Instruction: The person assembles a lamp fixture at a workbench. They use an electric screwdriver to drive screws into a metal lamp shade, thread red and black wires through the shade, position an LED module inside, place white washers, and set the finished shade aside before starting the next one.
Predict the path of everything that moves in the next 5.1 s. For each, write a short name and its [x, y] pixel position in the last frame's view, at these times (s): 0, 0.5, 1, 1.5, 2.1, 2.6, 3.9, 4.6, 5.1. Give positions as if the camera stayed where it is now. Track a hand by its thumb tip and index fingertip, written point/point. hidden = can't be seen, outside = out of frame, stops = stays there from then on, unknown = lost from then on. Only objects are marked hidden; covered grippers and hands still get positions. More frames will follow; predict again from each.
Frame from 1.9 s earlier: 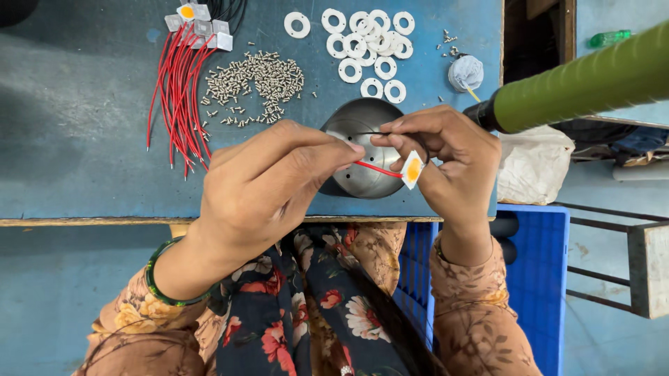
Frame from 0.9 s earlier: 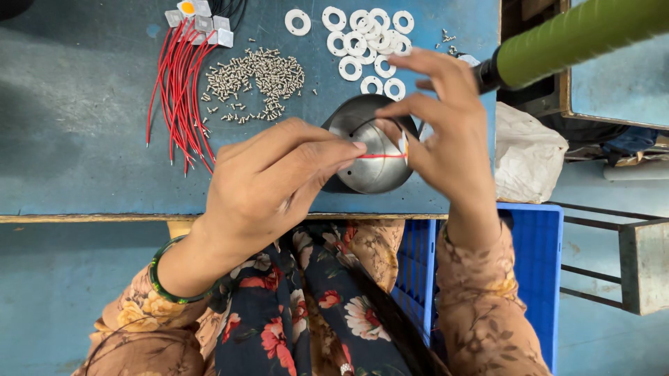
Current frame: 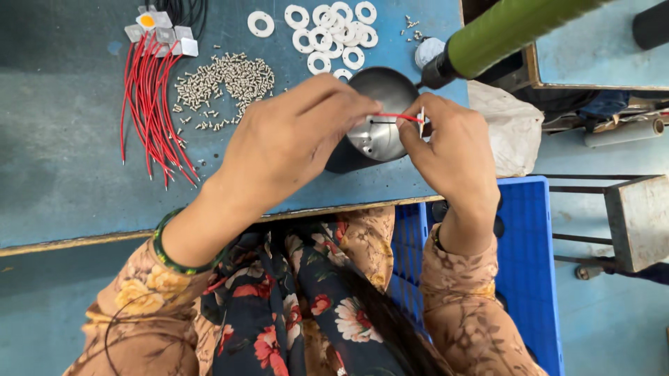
LED module with red and black wires: [421, 121] [431, 149] [435, 157] [431, 147] [418, 130] [410, 127] [309, 121] [303, 125] [298, 123]
left hand: [356, 124]/[369, 106] [355, 142]/[384, 125] [365, 135]/[397, 121] [365, 137]/[385, 122] [374, 131]/[370, 124] [371, 146]/[366, 127] [285, 190]/[275, 86] [278, 133]/[274, 121] [272, 133]/[263, 125]
right hand: [400, 123]/[411, 118] [398, 155]/[406, 157] [401, 165]/[409, 152] [424, 152]/[421, 140] [421, 136]/[422, 123] [418, 136]/[417, 120] [323, 137]/[329, 128] [326, 134]/[328, 123] [327, 133]/[327, 122]

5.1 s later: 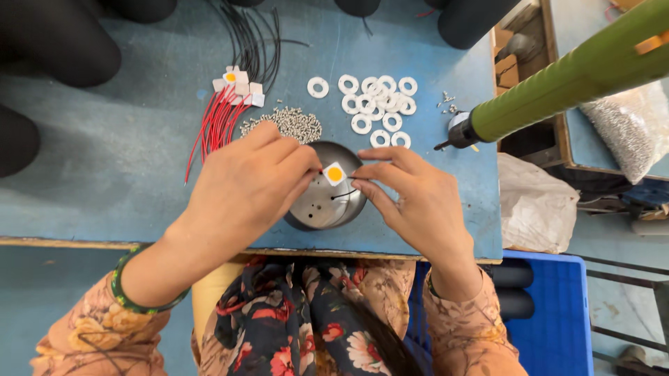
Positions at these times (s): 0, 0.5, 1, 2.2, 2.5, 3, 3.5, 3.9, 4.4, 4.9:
black metal lamp shade: [324, 186] [324, 186] [324, 186] [324, 186] [333, 183] [349, 279] [343, 297] [344, 289] [343, 288] [337, 283]
LED module with red and black wires: [334, 173] [328, 181] [319, 181] [325, 183] [331, 187] hidden hidden hidden hidden hidden
left hand: [311, 179]/[305, 172] [307, 187]/[294, 182] [305, 198]/[302, 172] [318, 202]/[314, 175] [317, 196]/[317, 179] [290, 306]/[322, 288] [306, 309]/[329, 289] [309, 305]/[331, 283] [321, 306]/[335, 289] [329, 291]/[333, 279]
right hand: [358, 186]/[359, 176] [353, 186]/[356, 177] [346, 187]/[347, 177] [355, 230]/[365, 144] [314, 246]/[351, 163] [350, 318]/[360, 228] [341, 333]/[358, 245] [332, 318]/[364, 243] [338, 317]/[357, 239] [324, 315]/[359, 240]

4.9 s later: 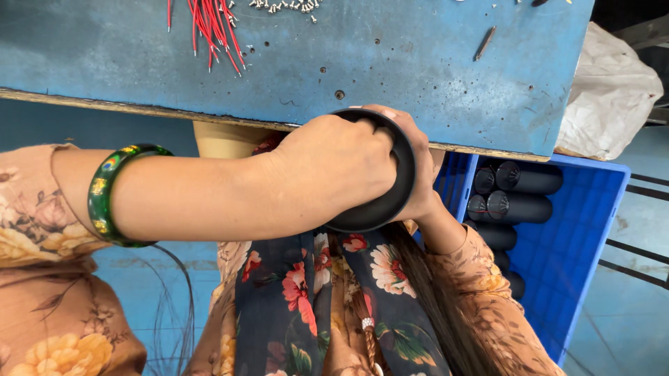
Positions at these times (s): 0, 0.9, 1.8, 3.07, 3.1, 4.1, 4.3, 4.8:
black metal lamp shade: [361, 170] [365, 167] [361, 162] [356, 145] [356, 142] [351, 168] [352, 163] hidden
left hand: [350, 180]/[354, 167] [345, 180]/[351, 166] [329, 171]/[338, 153] [306, 233]/[325, 169] [307, 229]/[324, 163] [291, 185]/[291, 175] [300, 175]/[303, 164] outside
right hand: [342, 205]/[393, 118] [346, 203]/[397, 111] [344, 200]/[391, 106] [343, 184]/[377, 92] [343, 183]/[377, 91] [352, 133]/[360, 110] [359, 117]/[353, 98] unknown

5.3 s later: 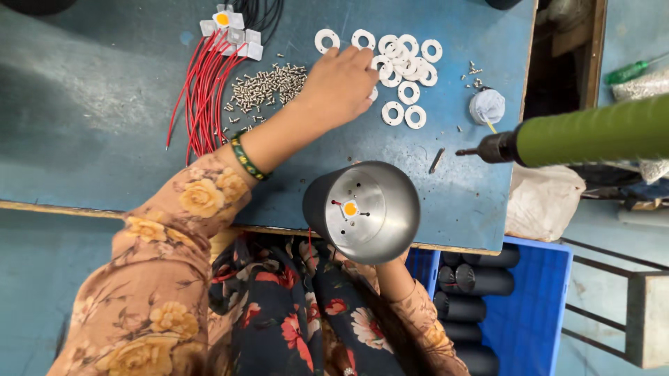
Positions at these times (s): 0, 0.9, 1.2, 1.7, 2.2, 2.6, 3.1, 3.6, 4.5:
white plastic washer: [371, 93] [376, 83] [373, 228] [363, 225] [354, 222] [347, 219] [344, 217] [347, 218] hidden
left hand: [369, 99]/[368, 84] [375, 103]/[388, 75] [348, 238]/[370, 216] [330, 224]/[344, 209] [323, 233]/[338, 219] [313, 284]/[331, 228] [295, 264]/[314, 228] [303, 257]/[315, 231] [307, 241]/[297, 242]

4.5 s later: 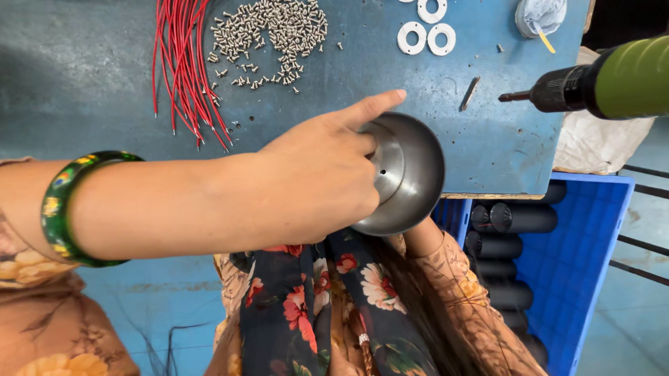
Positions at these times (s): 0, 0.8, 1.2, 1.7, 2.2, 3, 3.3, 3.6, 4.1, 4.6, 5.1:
white plastic washer: hidden hidden [365, 170] [367, 175] [368, 178] [368, 173] [369, 174] [370, 176] [368, 174] [368, 172] [374, 191]
left hand: [323, 199]/[313, 201] [321, 230]/[333, 181] [329, 230]/[332, 185] [316, 191]/[307, 180] [321, 192]/[321, 183] [323, 188]/[318, 182] [327, 209]/[320, 185] [330, 197]/[321, 186] [330, 209]/[331, 181] [323, 208]/[323, 193] [326, 230]/[320, 200]

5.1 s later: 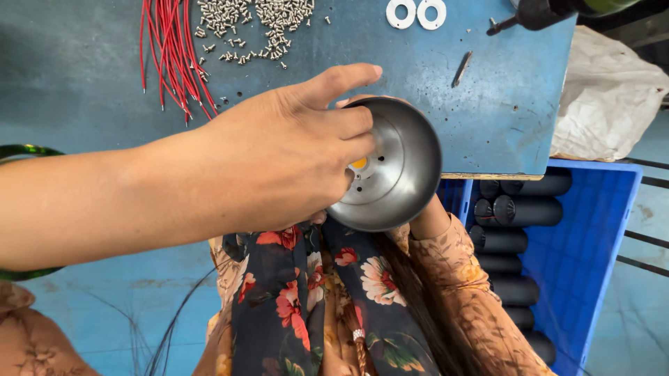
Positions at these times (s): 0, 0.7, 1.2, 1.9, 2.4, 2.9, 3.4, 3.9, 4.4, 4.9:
left hand: [313, 205]/[306, 173] [306, 183]/[306, 172] [312, 176]/[316, 168] [314, 175]/[319, 166] [307, 179]/[307, 169] [355, 185]/[365, 167] [349, 168]/[368, 152] [358, 167]/[372, 152] [354, 171]/[365, 156] [351, 206]/[356, 169]

